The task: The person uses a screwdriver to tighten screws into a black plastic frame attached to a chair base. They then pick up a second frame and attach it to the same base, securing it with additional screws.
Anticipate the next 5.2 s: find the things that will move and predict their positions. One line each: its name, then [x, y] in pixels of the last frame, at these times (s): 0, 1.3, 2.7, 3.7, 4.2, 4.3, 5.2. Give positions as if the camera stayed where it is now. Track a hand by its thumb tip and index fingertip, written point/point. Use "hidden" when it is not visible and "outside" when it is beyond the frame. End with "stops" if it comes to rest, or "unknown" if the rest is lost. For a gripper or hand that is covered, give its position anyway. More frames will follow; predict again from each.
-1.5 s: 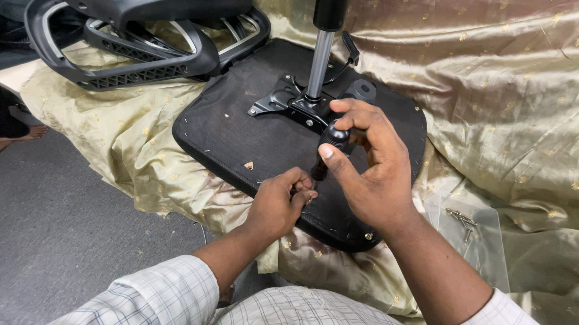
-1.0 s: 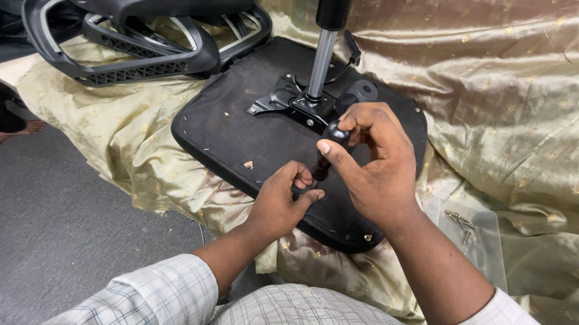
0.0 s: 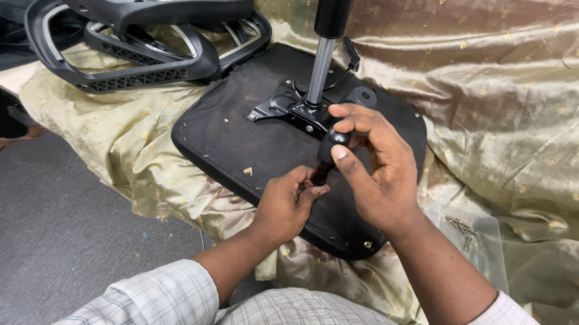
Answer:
black-handled screwdriver: [324, 167] [327, 165] [318, 164] [328, 165] [319, 166] [329, 179] [324, 172]
left hand: [324, 188]/[323, 181] [331, 180]/[320, 166] [329, 175]/[318, 158] [318, 212]/[314, 188] [316, 200]/[310, 200] stops
right hand: [336, 151]/[339, 132] [342, 146]/[332, 125] [330, 153]/[327, 133] [327, 153]/[345, 121] [336, 124]/[319, 118] [339, 115]/[312, 121] [335, 131]/[317, 149]

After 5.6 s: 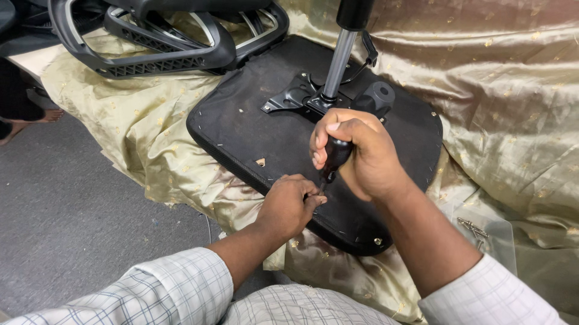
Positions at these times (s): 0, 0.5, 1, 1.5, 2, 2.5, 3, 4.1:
right hand: [335, 124]/[321, 143] [342, 117]/[334, 135] [348, 122]/[333, 135] [346, 122]/[354, 152] [340, 119]/[325, 138] [327, 138]/[323, 166] [345, 123]/[321, 144] [323, 123]/[317, 147]

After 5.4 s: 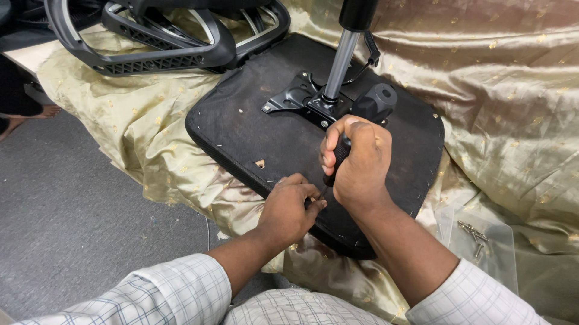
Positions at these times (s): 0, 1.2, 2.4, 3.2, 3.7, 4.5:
black-handled screwdriver: [334, 170] [333, 168] [332, 176] [326, 177] [333, 177] [411, 201]
silver screw: hidden [318, 201] hidden hidden hidden [459, 223]
left hand: [323, 205]/[318, 200] [322, 205]/[317, 203] [321, 209]/[313, 206] [321, 208]/[314, 204] [326, 207]/[319, 205] [409, 222]/[398, 230]
right hand: [354, 123]/[332, 145] [339, 124]/[335, 143] [342, 138]/[327, 159] [346, 134]/[327, 151] [345, 132]/[333, 154] [460, 233]/[449, 230]

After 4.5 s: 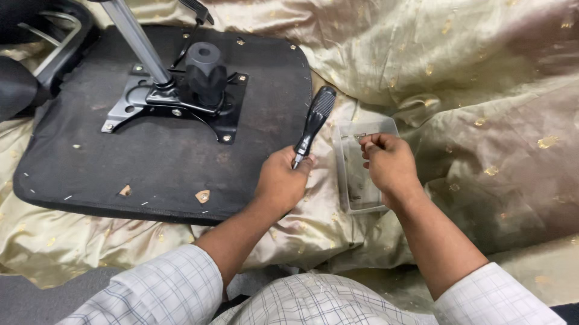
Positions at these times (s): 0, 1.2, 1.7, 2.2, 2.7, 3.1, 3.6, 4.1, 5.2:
black-handled screwdriver: [308, 137] [285, 135] [144, 142] [114, 142] [149, 156] [257, 154] [344, 143] [294, 146] [222, 183]
silver screw: [364, 135] [355, 134] [201, 157] [175, 168] [211, 160] [300, 147] [367, 138] hidden hidden
left hand: [314, 157]/[309, 169] [294, 156]/[296, 164] [169, 162]/[161, 167] [150, 163]/[144, 171] [173, 171]/[164, 172] [261, 170]/[255, 156] [334, 163]/[330, 146] [289, 161]/[289, 153] [161, 177]/[164, 167]
right hand: [368, 143]/[360, 145] [354, 136]/[357, 132] [209, 157]/[203, 149] [181, 166]/[182, 162] [211, 155]/[211, 149] [305, 142]/[303, 137] [368, 142]/[374, 130] [301, 136]/[324, 123] [232, 163]/[254, 139]

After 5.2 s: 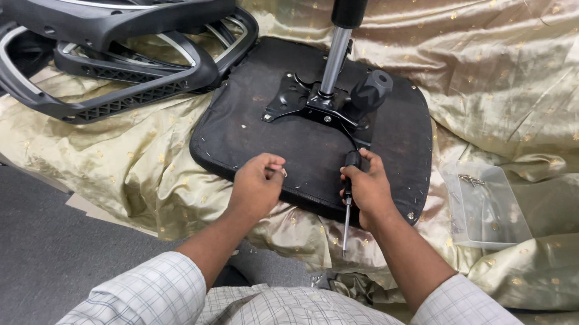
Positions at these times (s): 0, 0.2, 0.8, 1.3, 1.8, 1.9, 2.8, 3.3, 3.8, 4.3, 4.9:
black-handled screwdriver: [348, 188] [344, 181] [362, 187] stops
black plastic armrest frame with round holes: [109, 14] [109, 14] [109, 14] [125, 11] [120, 3] outside [229, 131] [296, 218] [355, 286] [548, 291] [520, 150]
left hand: [282, 171]/[283, 163] [248, 148]/[241, 131] [184, 74]/[169, 44] [187, 72]/[171, 34] [170, 77]/[167, 35] [168, 73]/[161, 23] [237, 206]/[234, 158] [263, 276]/[260, 211] [250, 264]/[266, 218] [349, 249]/[367, 201] [400, 190]/[377, 162]
right hand: [344, 172]/[360, 154] [337, 175]/[355, 145] [293, 151]/[307, 132] [232, 123]/[241, 111] [234, 126]/[242, 118] [229, 125]/[238, 118] [302, 153]/[299, 145] [364, 197]/[358, 188] [484, 244]/[463, 234] outside [443, 200]/[441, 196]

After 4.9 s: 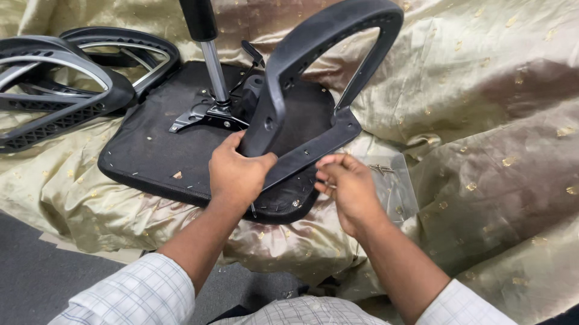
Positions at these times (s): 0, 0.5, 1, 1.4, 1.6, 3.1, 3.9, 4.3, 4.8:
black-handled screwdriver: [251, 200] [251, 200] [262, 158] [297, 184] [319, 173] [341, 146] [340, 146] [327, 145] [325, 138]
black plastic armrest frame with round holes: [317, 99] [276, 95] [278, 102] [292, 118] [293, 120] [306, 139] [312, 149] [315, 144] [321, 139]
left hand: [270, 155]/[254, 136] [237, 136]/[233, 136] [238, 138]/[234, 139] [243, 148]/[250, 149] [245, 148]/[251, 148] [273, 182]/[265, 165] [273, 156]/[265, 169] [275, 137]/[259, 145] [286, 176]/[280, 173]
right hand: [325, 165]/[323, 162] [265, 205]/[280, 191] [272, 203]/[284, 204] [311, 225]/[325, 226] [324, 201]/[325, 218] [333, 161]/[331, 176] [339, 166]/[343, 176] [330, 170]/[334, 172] [330, 162]/[333, 160]

